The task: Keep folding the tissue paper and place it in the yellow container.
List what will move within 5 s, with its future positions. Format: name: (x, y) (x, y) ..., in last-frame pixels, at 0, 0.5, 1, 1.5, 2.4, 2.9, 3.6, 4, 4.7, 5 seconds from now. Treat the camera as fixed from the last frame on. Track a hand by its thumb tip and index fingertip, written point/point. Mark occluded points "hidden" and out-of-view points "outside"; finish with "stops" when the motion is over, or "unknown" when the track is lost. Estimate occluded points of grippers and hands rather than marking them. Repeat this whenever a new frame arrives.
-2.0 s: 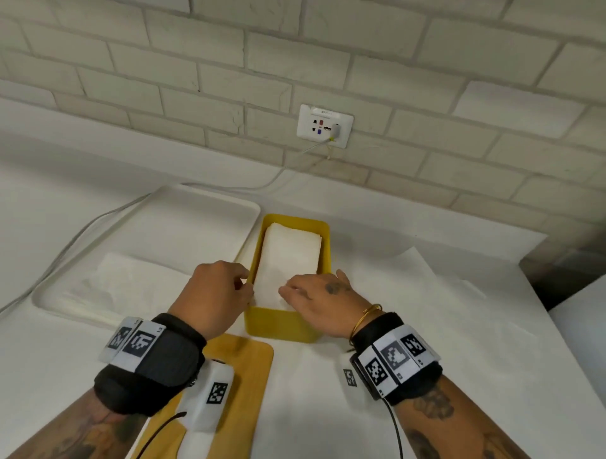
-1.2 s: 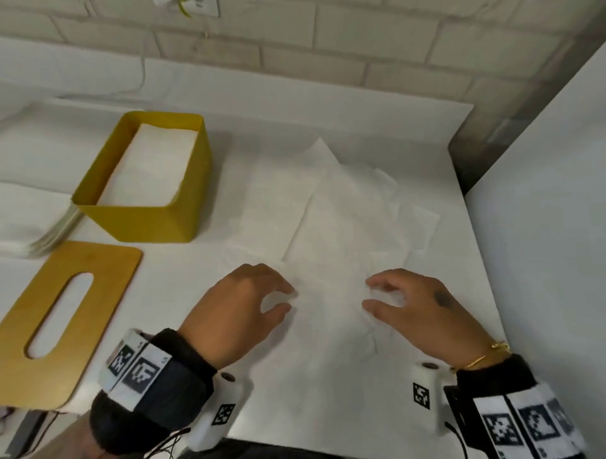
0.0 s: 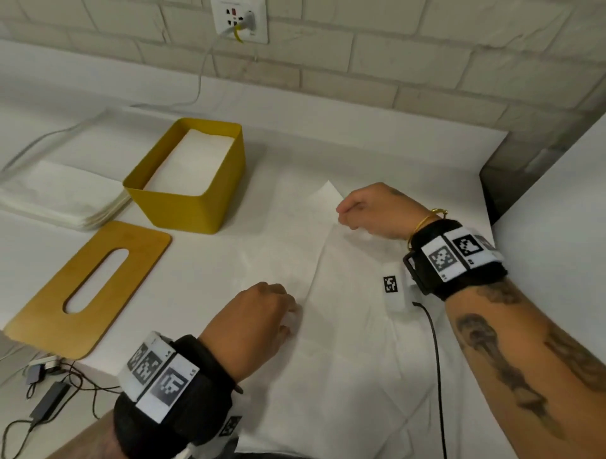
folded white tissue stack: (292, 251) (300, 244) (328, 225) (258, 265) (254, 262) (248, 269) (258, 259) (258, 249) (291, 260) (291, 263)
white tissue sheet: hidden hidden hidden (375, 265) (384, 223) (355, 245) (334, 207) (343, 207) (296, 250) (295, 253)
left hand: (289, 321)/(298, 313) (293, 316)/(302, 291) (334, 204)/(338, 212) (235, 232)/(259, 228) (221, 230)/(250, 221) (217, 238)/(240, 232) (230, 227)/(252, 223) (232, 215)/(250, 213) (259, 226)/(291, 226) (259, 225)/(287, 224)
right hand: (337, 218)/(336, 213) (338, 217)/(342, 214) (335, 158)/(336, 150) (367, 225)/(372, 231) (413, 172)/(418, 163) (368, 206)/(359, 191) (356, 171)/(341, 161) (358, 180)/(345, 168) (311, 195)/(320, 197) (322, 198)/(322, 205)

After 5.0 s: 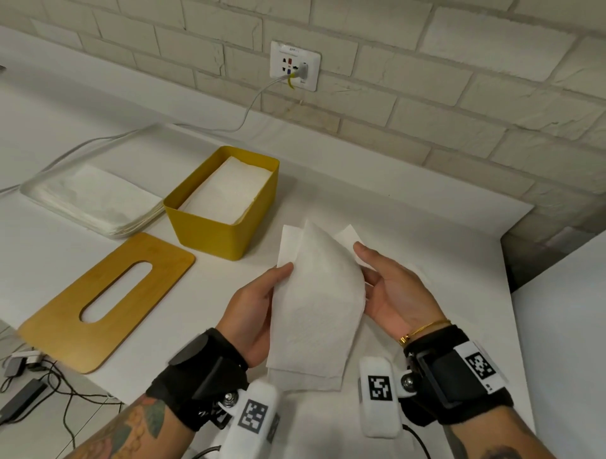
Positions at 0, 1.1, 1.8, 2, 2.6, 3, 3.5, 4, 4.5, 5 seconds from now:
folded white tissue stack: (314, 308) (322, 295) (323, 297) (304, 278) (279, 283) (274, 284) (296, 273) (319, 280) (310, 274) (266, 272)
white tissue sheet: hidden hidden hidden hidden (362, 273) (354, 251) (355, 192) (321, 280) hidden hidden
left hand: (291, 266)/(316, 267) (283, 250)/(324, 250) (300, 251)/(325, 251) (274, 230)/(300, 234) (242, 239)/(275, 236) (239, 240)/(265, 239) (268, 223)/(295, 224) (280, 232)/(316, 237) (287, 231)/(309, 234) (237, 230)/(260, 229)
right hand: (354, 248)/(349, 252) (344, 243)/(346, 233) (335, 245)/(341, 235) (304, 296)/(323, 270) (377, 244)/(381, 249) (367, 226)/(369, 227) (400, 174)/(392, 157) (340, 235)/(339, 232) (314, 253)/(325, 248) (382, 298)/(386, 295)

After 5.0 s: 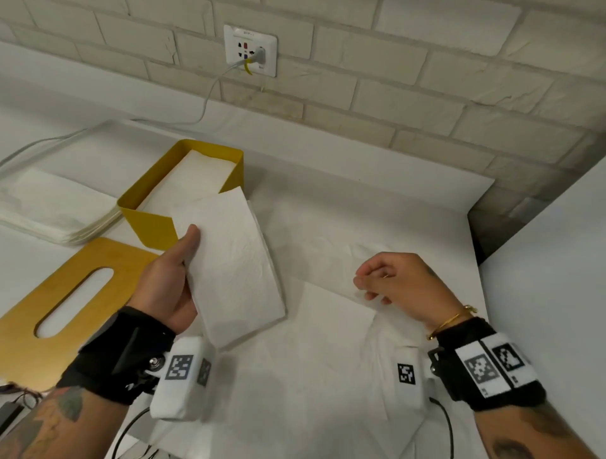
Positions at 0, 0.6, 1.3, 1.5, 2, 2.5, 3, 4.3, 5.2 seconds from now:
folded white tissue stack: (233, 267) (226, 279) (232, 279) (237, 272) (257, 278) (273, 282) (255, 275) (223, 286) (290, 222)
white tissue sheet: (331, 341) (321, 329) (356, 309) (357, 310) (313, 219) (272, 280) hidden hidden hidden
left hand: (198, 226)/(223, 223) (192, 239)/(214, 238) (199, 240)/(220, 238) (201, 234)/(226, 232) (228, 235)/(248, 234) (218, 230)/(264, 234) (228, 233)/(245, 236) (195, 242)/(213, 241) (277, 207)/(298, 218)
right hand: (354, 281)/(357, 279) (329, 291)/(335, 292) (365, 293)/(374, 290) (348, 276)/(355, 271) (342, 180)/(336, 171) (293, 256)/(289, 254) (277, 300)/(282, 289) (375, 278)/(358, 278) (333, 241)/(341, 232)

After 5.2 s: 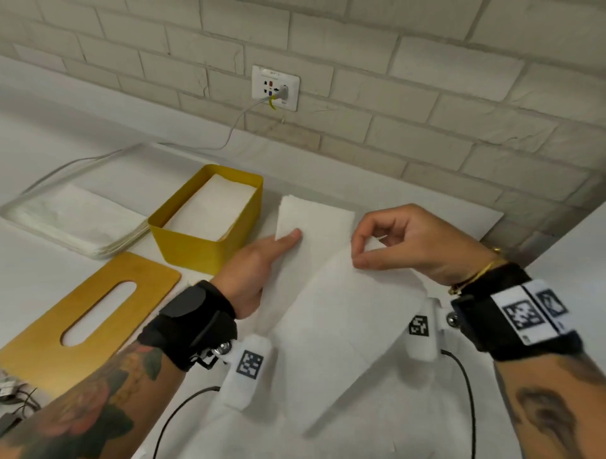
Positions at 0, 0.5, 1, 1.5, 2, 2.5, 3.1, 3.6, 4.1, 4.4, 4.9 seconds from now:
folded white tissue stack: (308, 246) (316, 322) (303, 308) (323, 305) (313, 300) (261, 277) (242, 289) (227, 296) (232, 290) (242, 281) (280, 258)
white tissue sheet: (346, 331) (328, 318) (362, 259) (325, 303) hidden hidden hidden hidden hidden hidden hidden
white tissue sheet: hidden hidden hidden hidden hidden (352, 333) (349, 345) (326, 330) (338, 310) (368, 303) (330, 283)
left hand: (296, 232)/(315, 243) (309, 286)/(320, 284) (287, 255)/(308, 257) (283, 250)/(322, 256) (292, 250)/(315, 258) (229, 231)/(246, 233) (208, 245)/(228, 245) (192, 252)/(212, 254) (199, 244)/(219, 246) (210, 234)/(227, 235) (262, 211)/(283, 220)
right hand: (349, 267)/(357, 259) (358, 272)/(360, 253) (396, 248)/(395, 190) (342, 256)/(366, 227) (317, 274)/(358, 237) (349, 326)/(350, 293) (349, 337)/(341, 305) (320, 297)/(320, 271) (351, 262)/(355, 266) (383, 243)/(378, 240) (354, 211)/(358, 206)

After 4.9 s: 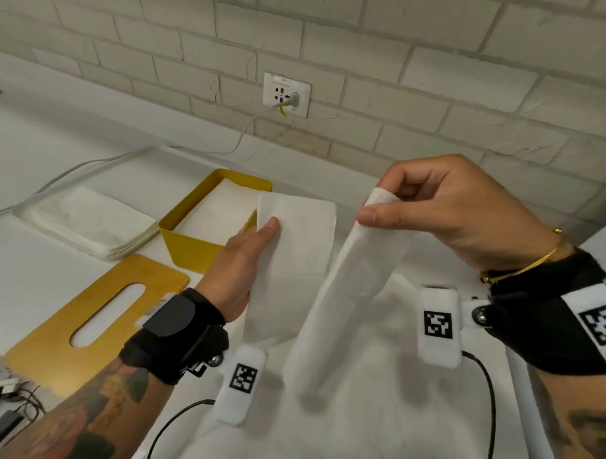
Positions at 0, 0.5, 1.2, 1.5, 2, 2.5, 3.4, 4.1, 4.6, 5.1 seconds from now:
folded white tissue stack: (291, 265) (320, 318) (310, 312) (330, 315) (329, 310) (296, 283) (356, 280) (322, 232) (314, 229) (238, 200)
white tissue sheet: (346, 293) (338, 318) (367, 260) (337, 319) hidden hidden hidden hidden hidden hidden
left hand: (274, 218)/(294, 227) (323, 281)/(334, 286) (296, 258)/(317, 257) (294, 249)/(327, 258) (308, 258)/(333, 267) (270, 231)/(291, 233) (317, 359)/(319, 336) (308, 245)/(312, 220) (286, 254)/(280, 219) (159, 211)/(163, 201)
right hand: (371, 222)/(373, 217) (324, 234)/(343, 243) (394, 254)/(383, 229) (342, 270)/(343, 252) (335, 266)/(338, 255) (319, 357)/(324, 336) (374, 228)/(368, 232) (329, 255)/(327, 234) (316, 239)/(313, 219) (257, 204)/(245, 189)

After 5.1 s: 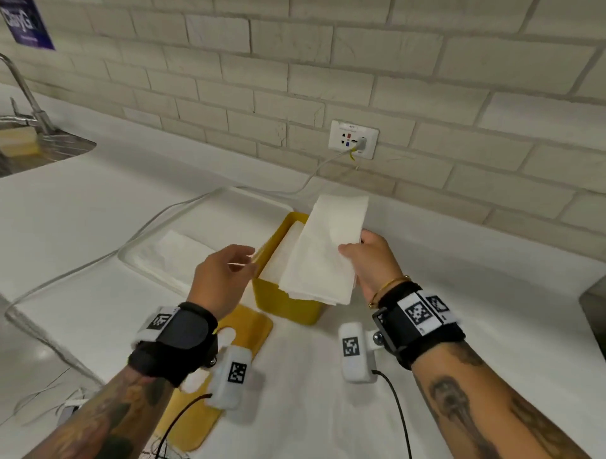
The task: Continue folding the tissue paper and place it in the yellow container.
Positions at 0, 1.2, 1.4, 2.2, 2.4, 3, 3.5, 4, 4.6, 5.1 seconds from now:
folded white tissue stack: (325, 249) (297, 253) stops
white tissue sheet: hidden hidden hidden (442, 389) (442, 389) (442, 389) (450, 358) (461, 376) (461, 372) (475, 355)
left hand: (255, 262)/(256, 251) (249, 271)/(255, 268) (248, 272)/(254, 269) (383, 431)/(406, 403) (375, 391)/(397, 371) (386, 400)/(400, 368) (386, 400)/(400, 370) (408, 333)/(390, 289) (409, 323)/(416, 302) (460, 331)/(457, 332)
right hand: (342, 252)/(331, 238) (248, 271)/(273, 300) (249, 276)/(269, 285) (462, 448)/(470, 407) (452, 412)/(465, 381) (476, 384)/(497, 368) (483, 365)/(496, 343) (510, 382)/(523, 352) (504, 378)/(511, 358) (475, 304)/(474, 297)

